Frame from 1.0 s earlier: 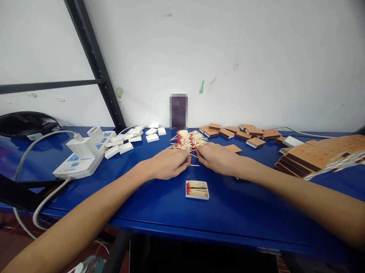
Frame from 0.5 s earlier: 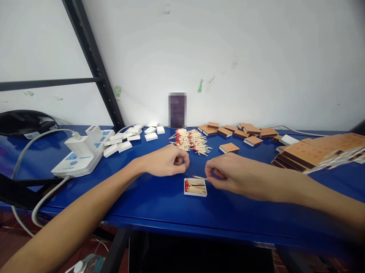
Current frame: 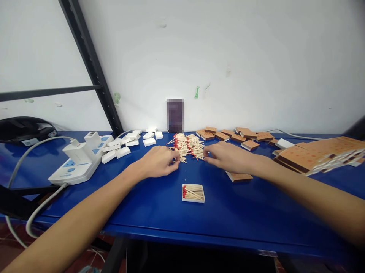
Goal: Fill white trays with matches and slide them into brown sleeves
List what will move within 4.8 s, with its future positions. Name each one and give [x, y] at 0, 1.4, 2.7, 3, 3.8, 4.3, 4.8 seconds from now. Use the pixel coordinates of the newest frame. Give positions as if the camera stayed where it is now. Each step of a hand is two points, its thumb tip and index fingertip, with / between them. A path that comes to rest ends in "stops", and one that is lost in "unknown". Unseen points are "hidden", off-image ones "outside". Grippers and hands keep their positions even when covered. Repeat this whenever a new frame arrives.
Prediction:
left hand: [179, 163]/[177, 166] [169, 153]/[166, 155] [168, 152]/[166, 153] [174, 158]/[171, 160] [175, 166]/[173, 167] [177, 168]/[175, 167] [180, 173]/[180, 174]
right hand: [205, 157]/[207, 159] [204, 182]/[209, 185] [198, 164]/[199, 166] [195, 162]/[198, 164] [196, 187]/[196, 190] [194, 185]/[195, 186] [196, 184]/[201, 189]

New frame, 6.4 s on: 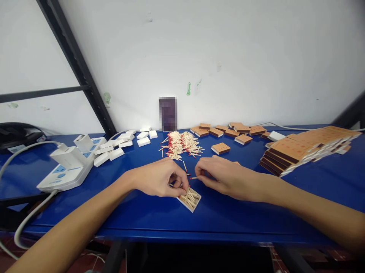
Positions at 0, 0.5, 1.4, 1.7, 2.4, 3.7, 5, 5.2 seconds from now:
white matchbox tray: [189, 199] [185, 198] [191, 193] [190, 190] [191, 188] stops
left hand: [183, 194]/[186, 195] [173, 191]/[173, 188] [191, 199]/[186, 196] [195, 196]/[186, 186] [195, 193]/[187, 189] [189, 201]/[185, 186] [194, 203]/[187, 186] [193, 205]/[186, 185]
right hand: [200, 178]/[202, 181] [187, 195]/[192, 197] [199, 199]/[193, 193] [196, 194]/[194, 184] [190, 175]/[197, 176] [196, 191]/[201, 193] [199, 184]/[198, 185] [197, 183]/[197, 185]

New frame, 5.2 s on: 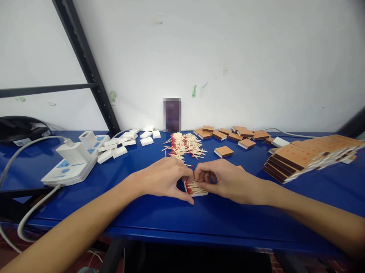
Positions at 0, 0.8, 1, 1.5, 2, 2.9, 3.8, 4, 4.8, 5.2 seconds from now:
white matchbox tray: [196, 188] [195, 183] [195, 182] [194, 183] [194, 183] [193, 185] [193, 184] [194, 182] [193, 181] [197, 184]
brown matchbox sleeve: hidden hidden hidden hidden hidden hidden hidden [235, 173] [216, 180] [212, 185]
red-tipped match: hidden hidden hidden [189, 162] [197, 168] [185, 179] hidden hidden hidden hidden
left hand: [195, 206]/[189, 186] [195, 195]/[198, 180] [194, 196]/[196, 177] [188, 176]/[178, 171] [174, 162]/[178, 166] [189, 193]/[182, 180] [189, 193]/[183, 178] [192, 192]/[186, 179] [191, 193]/[185, 183] [198, 201]/[194, 183]
right hand: [200, 185]/[200, 187] [197, 162]/[196, 165] [197, 164]/[196, 167] [198, 166]/[199, 168] [206, 166]/[200, 170] [195, 180]/[195, 178] [210, 169]/[208, 172] [242, 180]/[229, 172] [215, 190]/[210, 176] [207, 194]/[203, 179]

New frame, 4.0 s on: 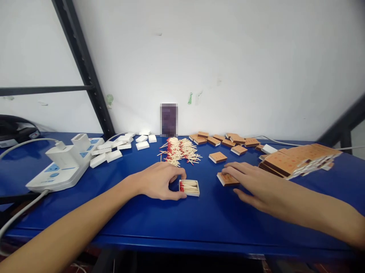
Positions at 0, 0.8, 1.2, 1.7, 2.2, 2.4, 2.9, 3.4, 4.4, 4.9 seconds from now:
brown matchbox sleeve: [228, 179] [209, 186] [204, 191] [231, 187] [262, 180] stops
white matchbox tray: [143, 145] [143, 145] [143, 145] [143, 145] [143, 145] [143, 145] [143, 146] [180, 191] stops
brown matchbox sleeve: [217, 158] [217, 158] [217, 158] [217, 158] [217, 158] [217, 158] [215, 165] [217, 165] [224, 166] [224, 166]
red-tipped match: hidden hidden hidden hidden hidden hidden hidden hidden [185, 163] [180, 189]
left hand: [187, 198]/[181, 185] [186, 199]/[180, 189] [193, 207]/[189, 189] [188, 184]/[185, 176] [175, 165]/[173, 167] [151, 146]/[152, 146] [146, 149]/[144, 150] [184, 205]/[186, 196] [187, 167]/[186, 169] [180, 157]/[172, 161]
right hand: [235, 186]/[223, 178] [209, 196]/[205, 182] [202, 200]/[198, 185] [226, 193]/[220, 188] [257, 185]/[252, 180] [233, 176]/[225, 172] [223, 169]/[215, 167] [194, 162]/[196, 161] [186, 166]/[189, 173] [181, 183]/[181, 187]

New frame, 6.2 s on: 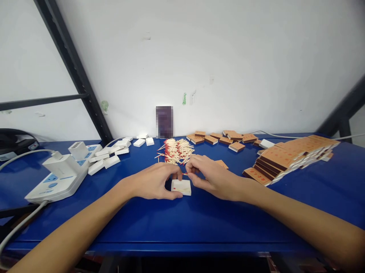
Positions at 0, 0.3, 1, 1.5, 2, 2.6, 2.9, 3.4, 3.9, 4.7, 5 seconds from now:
white matchbox tray: [181, 187] [183, 180] [185, 187] [189, 188] [189, 195] [185, 183] [187, 191] stops
red-tipped match: hidden hidden hidden hidden hidden hidden hidden [186, 165] [179, 185] hidden hidden
left hand: [182, 196]/[178, 184] [183, 186]/[179, 178] [185, 201]/[187, 180] [185, 198]/[193, 181] [185, 211]/[187, 190] [185, 193]/[174, 182] [186, 203]/[176, 187] [171, 165]/[170, 167] [172, 165]/[170, 169] [177, 172]/[174, 179] [176, 172]/[173, 178]
right hand: [188, 174]/[192, 179] [186, 178]/[187, 180] [194, 165]/[193, 166] [190, 161]/[187, 161] [185, 164]/[188, 165] [187, 182]/[191, 183] [192, 166]/[190, 165] [188, 166]/[190, 169] [184, 184]/[187, 190] [202, 160]/[195, 161] [196, 163]/[195, 165]

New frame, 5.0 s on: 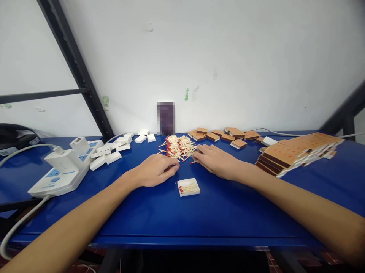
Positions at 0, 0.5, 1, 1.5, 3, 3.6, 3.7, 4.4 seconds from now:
white matchbox tray: [189, 187] [189, 187] [189, 189] [189, 180] [188, 194] stops
red-tipped match: hidden hidden hidden hidden [184, 169] [184, 177] [182, 181] [188, 178]
left hand: [178, 168]/[174, 174] [172, 165]/[170, 170] [189, 203]/[184, 183] [186, 189]/[186, 178] [169, 165]/[166, 165] [166, 170]/[165, 171] [167, 171]/[165, 172] [178, 166]/[175, 170]
right hand: [197, 159]/[197, 161] [193, 181]/[193, 182] [202, 162]/[203, 159] [204, 156]/[204, 154] [188, 168]/[190, 170] [193, 177]/[195, 181] [192, 181]/[194, 185] [194, 171]/[196, 174]

